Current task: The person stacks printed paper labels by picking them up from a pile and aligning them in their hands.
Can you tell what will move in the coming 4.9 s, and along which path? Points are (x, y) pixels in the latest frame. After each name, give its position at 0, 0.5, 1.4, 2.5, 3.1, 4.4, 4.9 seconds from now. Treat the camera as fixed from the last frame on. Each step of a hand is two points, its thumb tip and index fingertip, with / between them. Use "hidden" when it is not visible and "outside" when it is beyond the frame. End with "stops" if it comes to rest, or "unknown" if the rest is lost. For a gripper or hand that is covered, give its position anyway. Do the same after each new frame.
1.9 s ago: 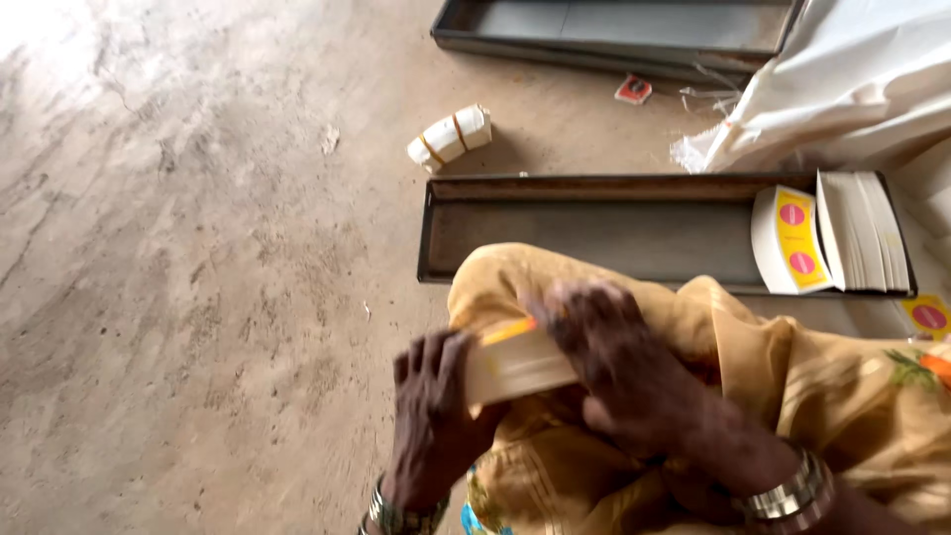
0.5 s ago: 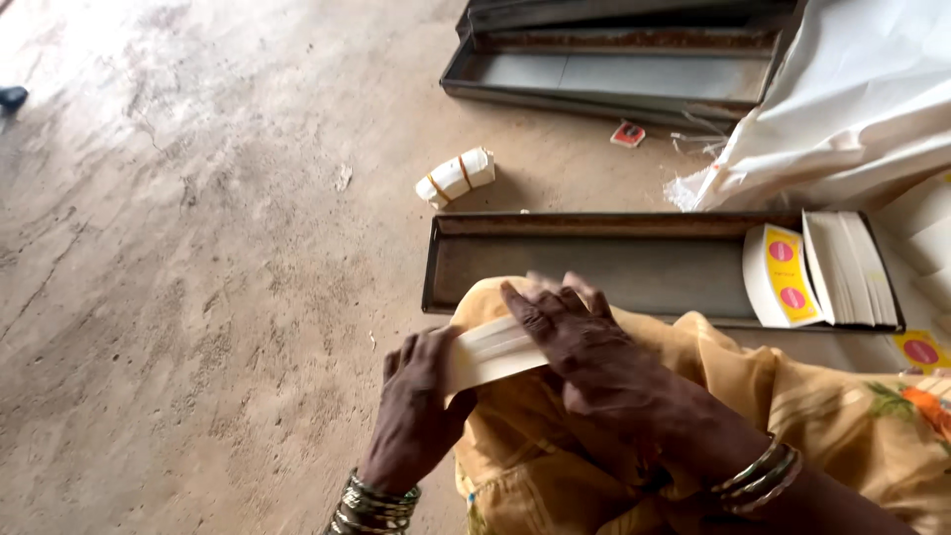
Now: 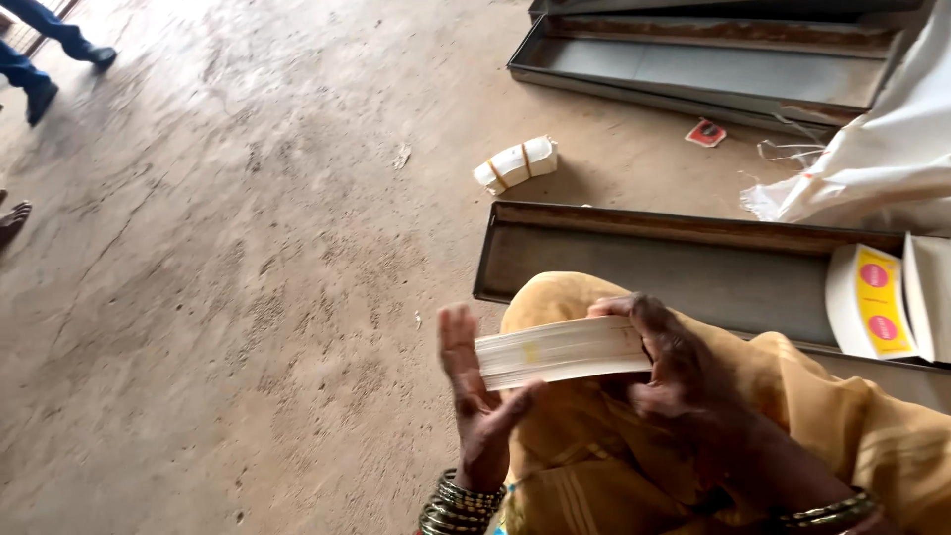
thick stack of yellow printed labels: (562, 352) (557, 350) (569, 355) (577, 346) (656, 291) (887, 267) (886, 297)
curved stack of yellow printed labels: (871, 302) (871, 302) (871, 302) (871, 302) (929, 315) (932, 263) hidden
left hand: (535, 380)/(446, 311) (524, 418)/(434, 327) (552, 398)/(512, 329) (547, 389)/(530, 304) (668, 331)/(622, 286) (934, 277)/(846, 268) (867, 312)/(827, 294)
right hand: (639, 382)/(601, 301) (644, 383)/(605, 307) (644, 382)/(588, 277) (644, 368)/(595, 270) (800, 291)/(874, 202) (915, 288)/outside (927, 253)/outside

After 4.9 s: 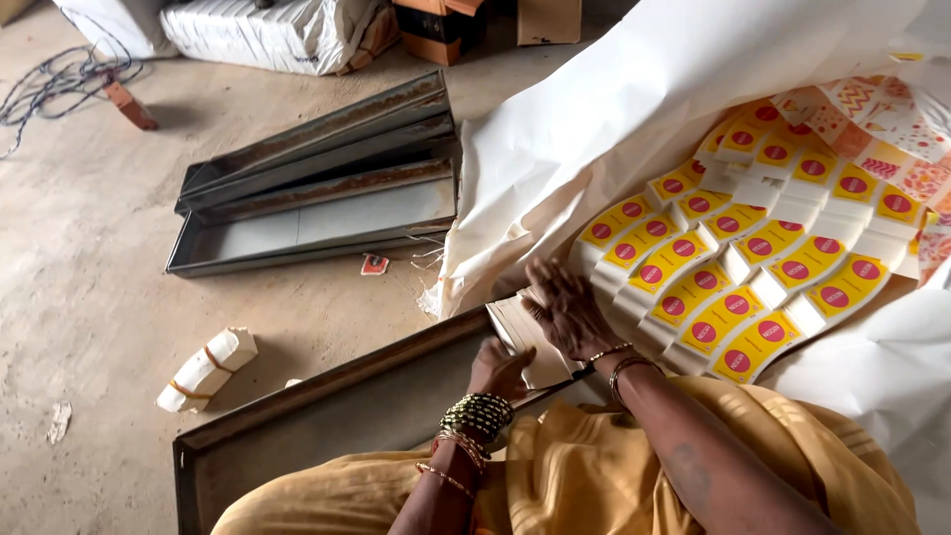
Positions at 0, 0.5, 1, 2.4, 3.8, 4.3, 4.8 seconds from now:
left hand: (530, 348)/(505, 345) (532, 345)/(486, 316) (524, 343)/(479, 307) (525, 345)/(510, 330) (491, 318)/(485, 310) (503, 318)/(501, 307) (519, 329)/(520, 320)
right hand: (525, 301)/(532, 261) (524, 302)/(529, 273) (577, 379)/(595, 342) (516, 314)/(520, 277) (622, 301)/(645, 245) (627, 287)/(634, 260) (606, 282)/(631, 251)

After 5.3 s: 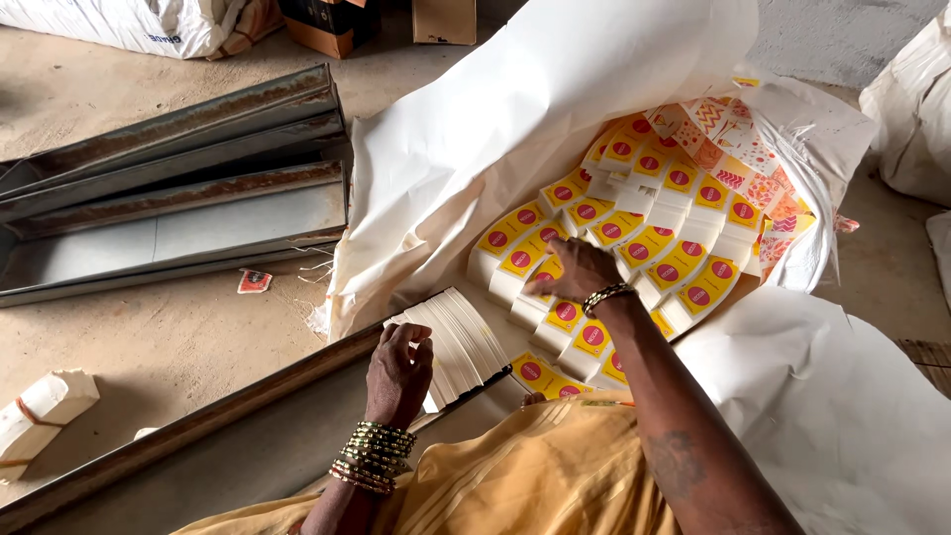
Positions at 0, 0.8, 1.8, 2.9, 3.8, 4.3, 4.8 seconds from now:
thin stack of yellow printed labels: (580, 256) (580, 256) hidden (566, 245) (566, 246) (604, 232) (350, 352)
left hand: (428, 343)/(427, 334) (432, 340)/(432, 332) (469, 335)/(476, 340) (466, 320)/(464, 311) (539, 230)/(550, 203) (580, 192)/(575, 195) (365, 356)/(368, 342)
right hand: (528, 295)/(550, 247) (546, 281)/(555, 252) (463, 324)/(444, 272) (563, 248)/(567, 230) (553, 276)/(555, 275) (610, 253)/(645, 268) (425, 392)/(433, 330)

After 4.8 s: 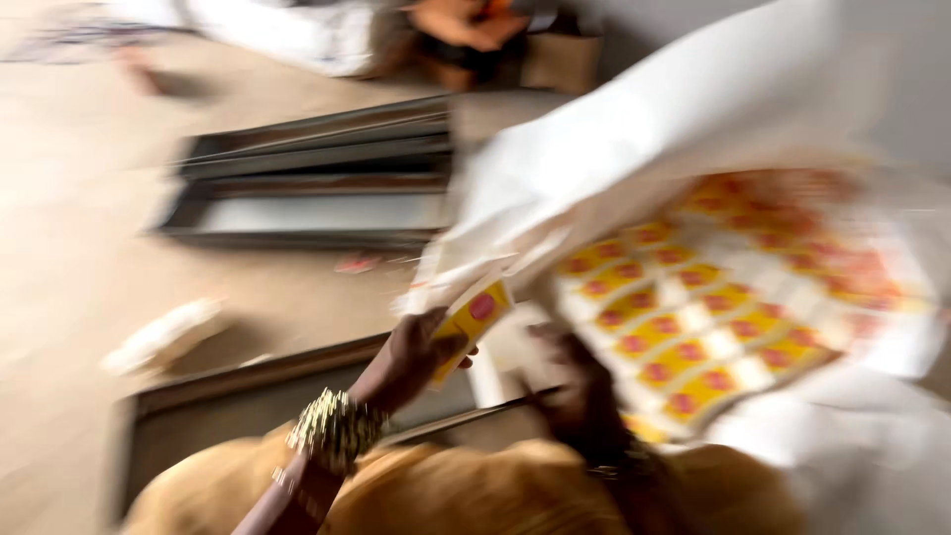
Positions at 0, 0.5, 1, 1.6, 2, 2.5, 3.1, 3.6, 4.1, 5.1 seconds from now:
thin stack of yellow printed labels: (468, 322) outside outside outside outside (455, 341) (497, 355) stops
combined stack of yellow printed labels: hidden hidden hidden hidden hidden hidden (623, 275) (623, 275) (623, 275) (627, 253)
left hand: (465, 338)/(466, 328) outside outside outside outside (455, 340)/(438, 338) (501, 341)/(492, 358) (496, 338)/(485, 358) (489, 326)/(477, 341) (677, 365)/(681, 344)
right hand: (517, 374)/(534, 323) (292, 527)/(288, 506) outside/(289, 475) outside/(265, 481) outside/(307, 521) (600, 364)/(600, 362) (576, 377)/(579, 381) (606, 315)/(613, 313) (584, 301)/(603, 249) (615, 256)/(622, 244)

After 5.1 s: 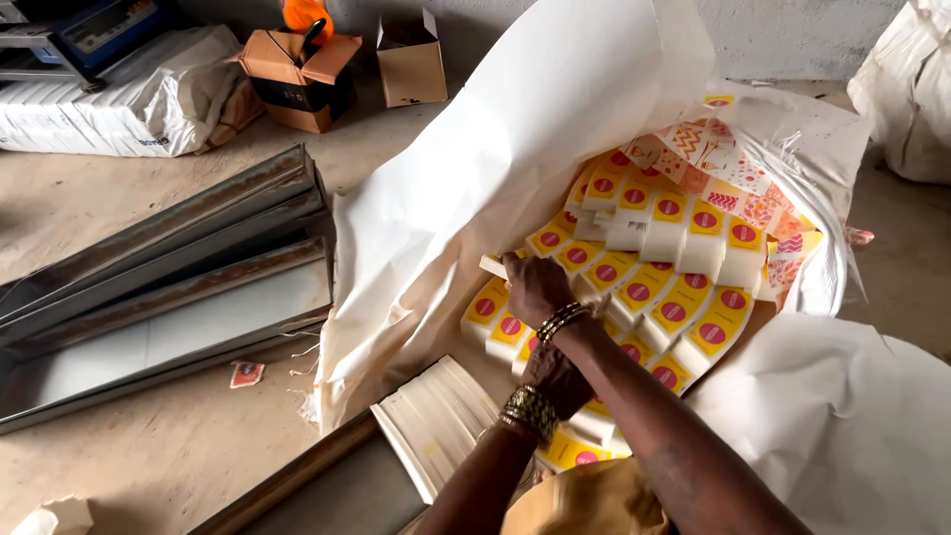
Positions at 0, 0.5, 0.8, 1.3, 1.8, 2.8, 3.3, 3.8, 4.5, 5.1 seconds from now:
combined stack of yellow printed labels: (520, 276) (555, 242) (510, 282) (511, 254) (518, 249) outside outside outside outside outside
left hand: (605, 382)/(603, 355) (605, 355)/(591, 307) (583, 347)/(586, 311) (668, 284)/(628, 236) (668, 288)/(615, 244) outside unknown
right hand: (510, 282)/(513, 267) (548, 241)/(562, 218) (504, 307)/(500, 269) (517, 271)/(513, 258) (517, 259)/(521, 261) outside outside outside outside outside

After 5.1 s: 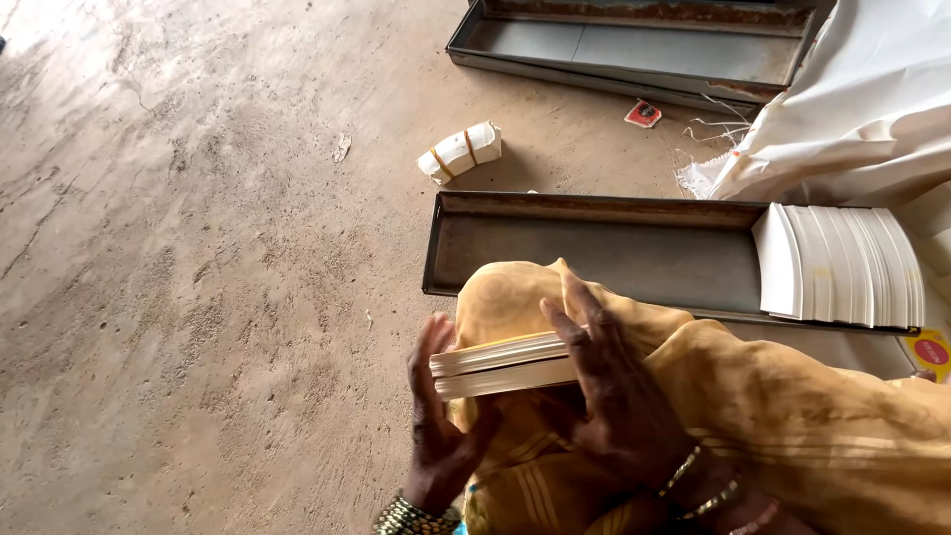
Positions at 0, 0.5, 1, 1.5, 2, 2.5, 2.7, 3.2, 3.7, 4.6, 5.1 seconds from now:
combined stack of yellow printed labels: (505, 366) (517, 355) (499, 370) (507, 365) (506, 366) (507, 347) (504, 335) (511, 338) (520, 352) (522, 356) (522, 348)
left hand: (509, 397)/(435, 323) (494, 391)/(473, 327) (502, 396)/(469, 345) (483, 394)/(457, 315) (509, 401)/(474, 348) (489, 373)/(456, 313) (476, 369)/(430, 317) (493, 371)/(457, 327) (496, 379)/(476, 330) (511, 381)/(482, 327) (505, 381)/(474, 339)
right hand: (533, 407)/(558, 300) (585, 391)/(542, 298) (511, 405)/(491, 302) (553, 374)/(528, 298) (549, 379)/(538, 314) (573, 367)/(536, 278) (551, 358)/(550, 259) (542, 370)/(556, 260) (566, 382)/(537, 288) (549, 398)/(538, 269) (578, 355)/(548, 298)

